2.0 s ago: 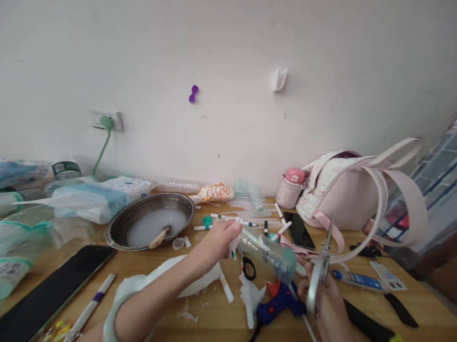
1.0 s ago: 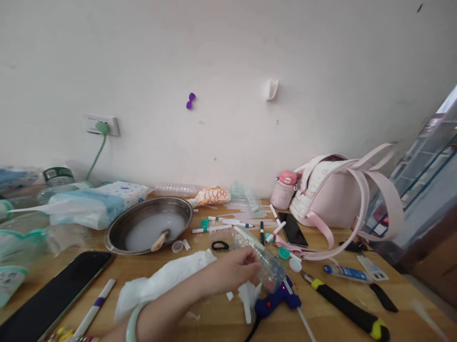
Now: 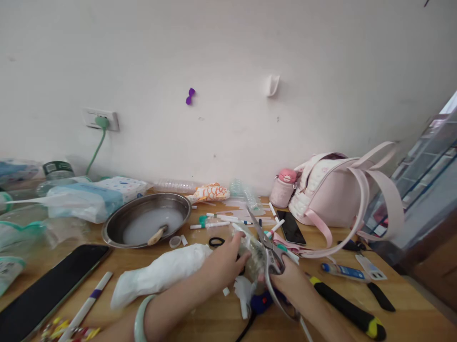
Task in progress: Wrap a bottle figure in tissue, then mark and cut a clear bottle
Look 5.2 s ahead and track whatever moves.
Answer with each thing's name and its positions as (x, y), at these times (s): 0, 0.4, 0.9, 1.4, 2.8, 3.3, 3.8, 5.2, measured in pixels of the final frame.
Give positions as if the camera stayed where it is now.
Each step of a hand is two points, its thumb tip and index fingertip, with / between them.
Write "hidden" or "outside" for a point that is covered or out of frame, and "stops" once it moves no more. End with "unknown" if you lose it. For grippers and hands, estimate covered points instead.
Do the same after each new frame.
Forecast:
large silver scissors: hidden (274, 255) (275, 267) (275, 265) hidden (284, 257) hidden (262, 283)
ribbed clear plastic bottle: (253, 255) (254, 253) (256, 261) (251, 261) (242, 209) (223, 199) (228, 205) (227, 235)
left hand: (247, 253)/(244, 239) (249, 244)/(252, 244) (246, 241)/(252, 247) (234, 221)/(232, 233) (239, 231)/(231, 207) (212, 211)/(214, 186) (208, 211)/(217, 190) (199, 225)/(225, 212)

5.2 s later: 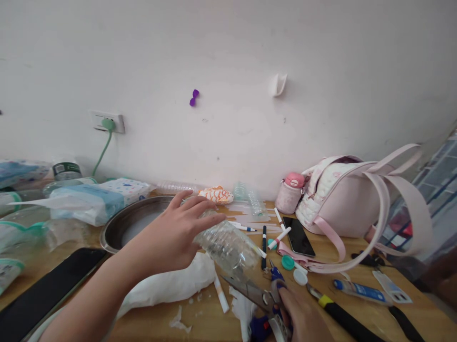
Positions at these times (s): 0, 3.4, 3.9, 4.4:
large silver scissors: (266, 300) (302, 261) (297, 265) (295, 266)
ribbed clear plastic bottle: (227, 247) (216, 313) (214, 311) (211, 315)
left hand: (197, 235)/(226, 221) (206, 293)/(239, 322) (199, 284)/(231, 298) (205, 280)/(227, 312)
right hand: (272, 341)/(268, 298) (298, 274)/(299, 272) (300, 280)/(303, 282) (301, 276)/(311, 264)

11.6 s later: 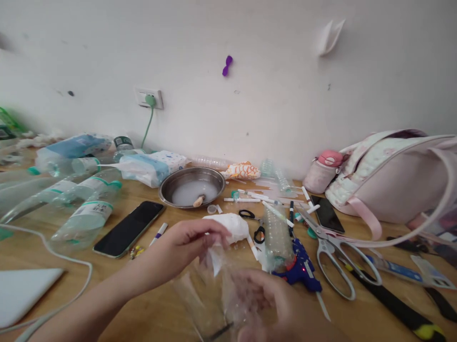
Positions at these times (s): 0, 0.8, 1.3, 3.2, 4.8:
smooth clear plastic bottle piece: (214, 294) (249, 262) (244, 267) (234, 281) (232, 277)
blue hot glue gun: (300, 268) (300, 268) (300, 268) (300, 268) (304, 252)
left hand: (222, 233)/(227, 237) (249, 262)/(252, 245) (242, 256)/(242, 256) (238, 254)/(233, 249) (237, 249)/(234, 250)
right hand: (240, 324)/(230, 270) (253, 264)/(252, 244) (254, 263)/(248, 248) (325, 293)/(331, 304) (271, 252)/(264, 248)

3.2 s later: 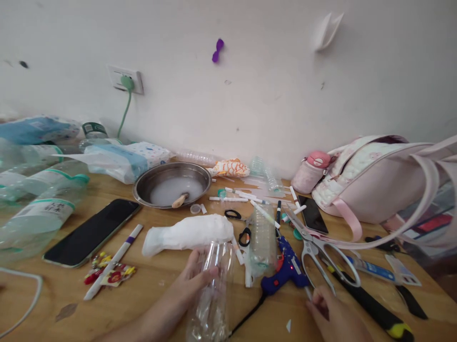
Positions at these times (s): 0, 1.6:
blue hot glue gun: (287, 267) (289, 255)
right hand: (307, 296)/(312, 308) (255, 256)/(248, 251)

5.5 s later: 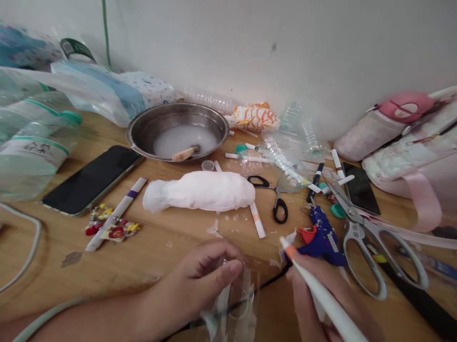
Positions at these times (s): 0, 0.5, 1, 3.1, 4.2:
smooth clear plastic bottle piece: (232, 306) (218, 334) outside hidden outside
left hand: (246, 261)/(243, 279) (230, 291)/(235, 285) (236, 279)/(233, 280) unknown

